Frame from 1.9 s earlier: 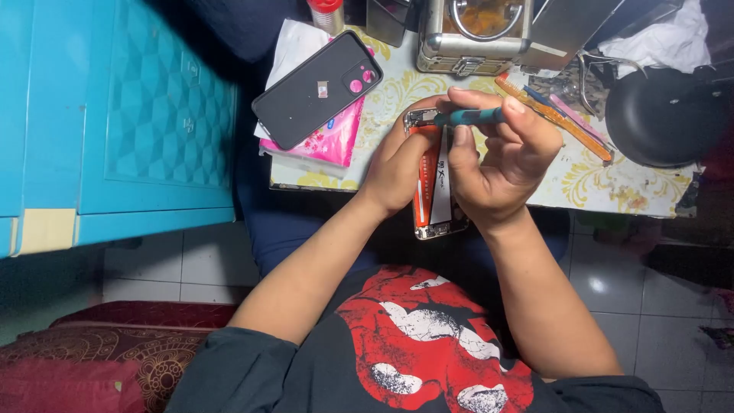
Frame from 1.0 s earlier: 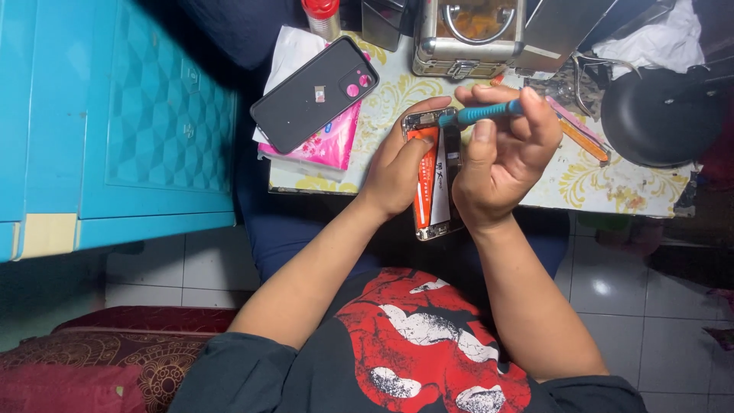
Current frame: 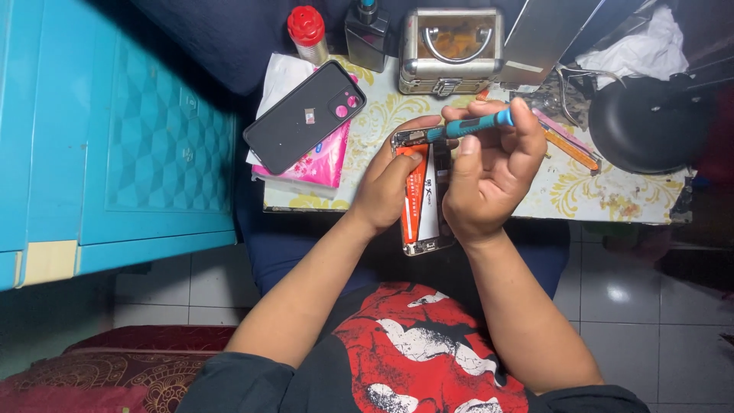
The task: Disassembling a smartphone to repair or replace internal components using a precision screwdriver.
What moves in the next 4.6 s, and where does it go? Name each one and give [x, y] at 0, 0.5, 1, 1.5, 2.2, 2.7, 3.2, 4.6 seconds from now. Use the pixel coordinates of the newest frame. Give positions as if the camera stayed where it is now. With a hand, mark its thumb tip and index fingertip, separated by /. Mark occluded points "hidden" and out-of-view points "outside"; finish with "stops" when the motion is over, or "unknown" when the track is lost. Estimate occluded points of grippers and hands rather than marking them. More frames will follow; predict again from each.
opened smartphone with orange battery: [423, 193] [422, 193] [421, 192] [422, 193] [423, 179] [438, 159] [428, 160] [398, 159]
teal precision screwdriver: [464, 127] [471, 130] [524, 121] [469, 133] [480, 138] [492, 141] [483, 127] [499, 135]
left hand: [416, 156]/[435, 121] [417, 157]/[437, 123] [420, 160]/[437, 122] [424, 166]/[442, 130] [439, 154]/[437, 110] [449, 180]/[452, 113] [438, 174]/[435, 117] [420, 189]/[449, 170]
right hand: [473, 142]/[515, 106] [461, 139]/[521, 114] [506, 122]/[595, 108] [475, 139]/[471, 127] [493, 138]/[492, 133] [489, 141]/[492, 134] [474, 147]/[480, 142] [489, 143]/[535, 118]

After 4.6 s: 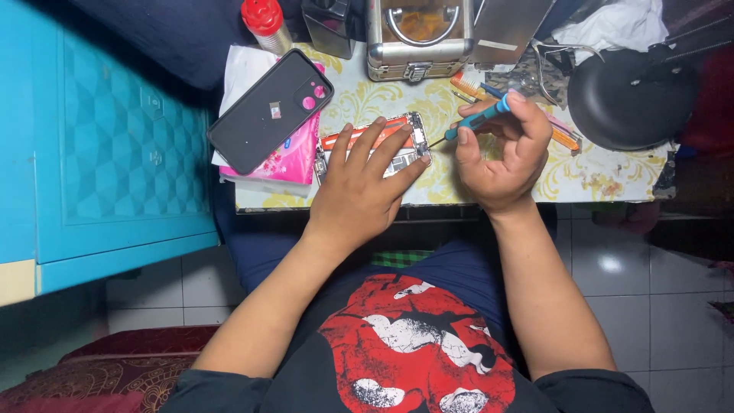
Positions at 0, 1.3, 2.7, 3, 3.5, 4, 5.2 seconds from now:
teal precision screwdriver: [475, 120] [457, 125] [461, 123] [459, 124] [465, 118] [467, 114] [488, 114]
left hand: [398, 180]/[426, 160] [405, 177]/[424, 162] [401, 179]/[425, 160] [402, 177]/[427, 158] [402, 178]/[427, 161] [402, 179]/[428, 160] [422, 163]/[418, 154]
right hand: [465, 130]/[510, 101] [450, 129]/[475, 108] [464, 131]/[480, 109] [464, 127]/[476, 105] [467, 129]/[483, 104] [463, 125]/[495, 89] [474, 119]/[527, 89]

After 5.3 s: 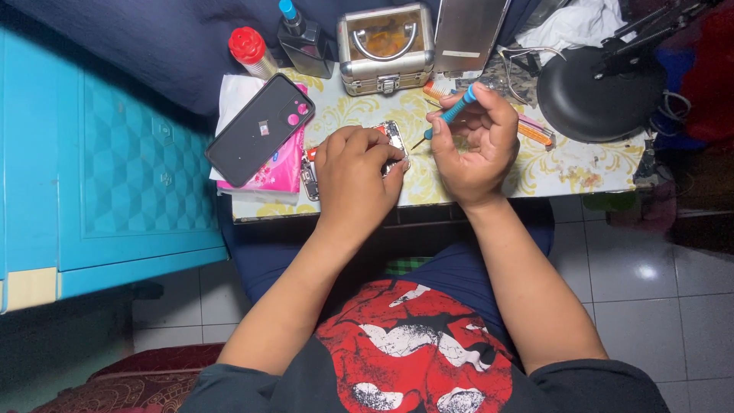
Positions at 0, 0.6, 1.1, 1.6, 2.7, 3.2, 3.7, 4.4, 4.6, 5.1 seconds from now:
teal precision screwdriver: [450, 115] [456, 116] [451, 113] [397, 126] [400, 124] [394, 123] [418, 143] [412, 136] stops
tiny metal bracket: hidden hidden [383, 150] [230, 146] hidden [236, 151] stops
left hand: [399, 167]/[395, 160] [396, 166]/[394, 164] [381, 146]/[382, 147] [226, 143]/[229, 143] [268, 161]/[270, 154] [385, 176]/[380, 161] [384, 179]/[390, 167] [385, 178]/[384, 154] [384, 177]/[375, 155] [381, 178]/[370, 160]
right hand: [438, 121]/[480, 89] [439, 121]/[482, 89] [442, 119]/[480, 90] [448, 112]/[484, 85] [449, 110]/[488, 85] [440, 114]/[452, 94] [465, 131]/[462, 123] [428, 148]/[426, 142] [408, 160]/[405, 151] [408, 162]/[409, 154]

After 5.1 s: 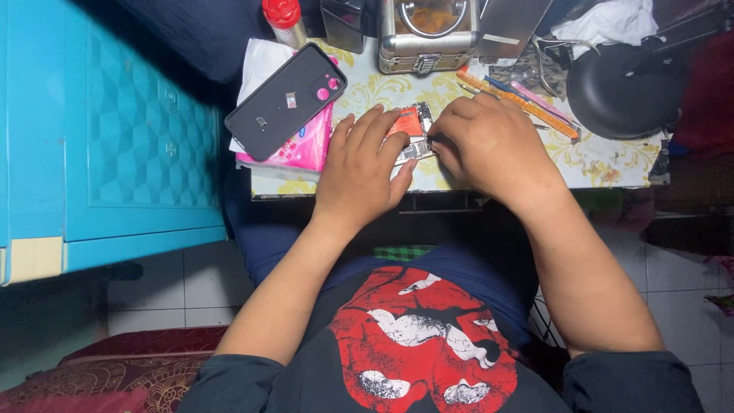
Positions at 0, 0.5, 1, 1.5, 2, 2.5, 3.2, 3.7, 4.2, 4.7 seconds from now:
opened smartphone with orange battery: [382, 138] [389, 136] [390, 137] [396, 137] stops
small phone camera module: hidden hidden hidden [461, 130] [454, 153] [444, 152] [401, 124] [402, 120] [403, 118] [404, 124]
left hand: [413, 160]/[403, 141] [414, 158]/[405, 141] [415, 159]/[406, 141] [425, 156]/[415, 134] [436, 154]/[447, 136] [441, 160]/[442, 138] [403, 132]/[396, 107] [406, 135]/[395, 106] [403, 129]/[395, 106] [405, 136]/[399, 111]
right hand: [441, 145]/[442, 137] [438, 135]/[440, 129] [437, 132]/[441, 130] [466, 134]/[467, 135] [450, 168]/[456, 158] [451, 161]/[450, 160] [462, 145]/[468, 139] stops

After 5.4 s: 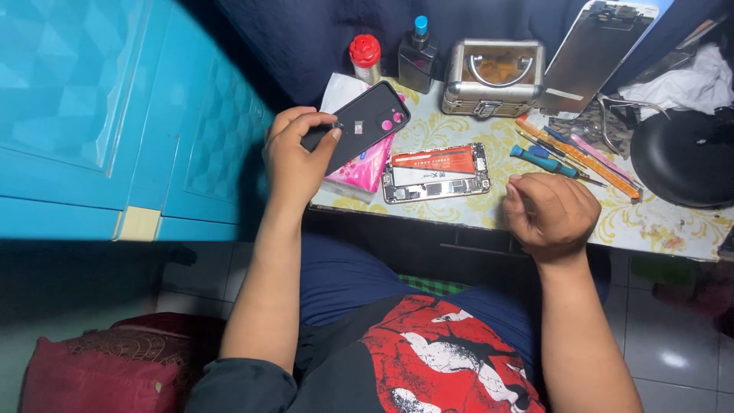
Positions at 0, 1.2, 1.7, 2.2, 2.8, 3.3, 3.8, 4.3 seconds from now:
opened smartphone with orange battery: [436, 173] [446, 169] [450, 169] [451, 171] [481, 173] [466, 207] [459, 201] [460, 204]
teal precision screwdriver: [552, 165] [552, 165] [552, 165] [552, 165] [552, 165] [552, 165] [552, 165] [535, 172]
left hand: [334, 132]/[332, 119] [461, 186]/[446, 179] [470, 186]/[461, 158] [462, 197]/[459, 148] [506, 183]/[488, 130] [468, 185]/[470, 171] [457, 178]/[460, 156] [465, 180]/[474, 140]
right hand: [507, 185]/[514, 180] [552, 163]/[536, 144] [524, 160]/[498, 174] [537, 161]/[509, 164] [513, 174]/[514, 181] [511, 170]/[505, 200] [536, 172]/[517, 179] [551, 164]/[549, 158]

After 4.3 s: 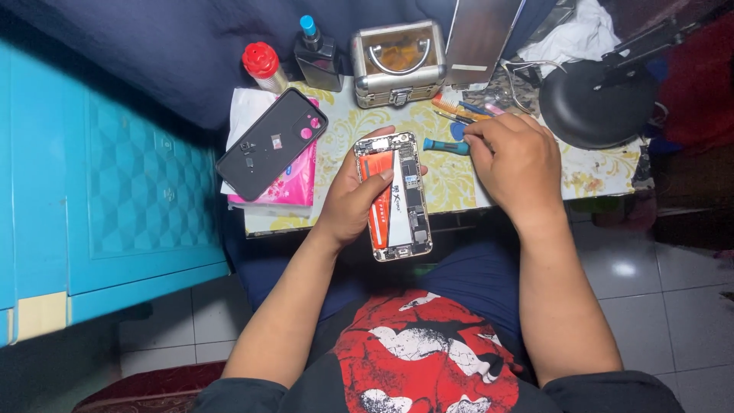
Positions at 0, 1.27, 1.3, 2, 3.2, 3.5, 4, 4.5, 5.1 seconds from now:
blue plastic pry tool: [476, 110] [483, 122] [480, 129] [449, 158] [457, 149] [454, 157] [444, 156] stops
right hand: [473, 135]/[469, 130] [476, 118]/[478, 114] [472, 126]/[475, 122] [445, 155]/[444, 153] [464, 142]/[450, 147] [458, 150]/[447, 153] [445, 148]/[436, 151] [450, 148]/[441, 150] [450, 142]/[437, 150]

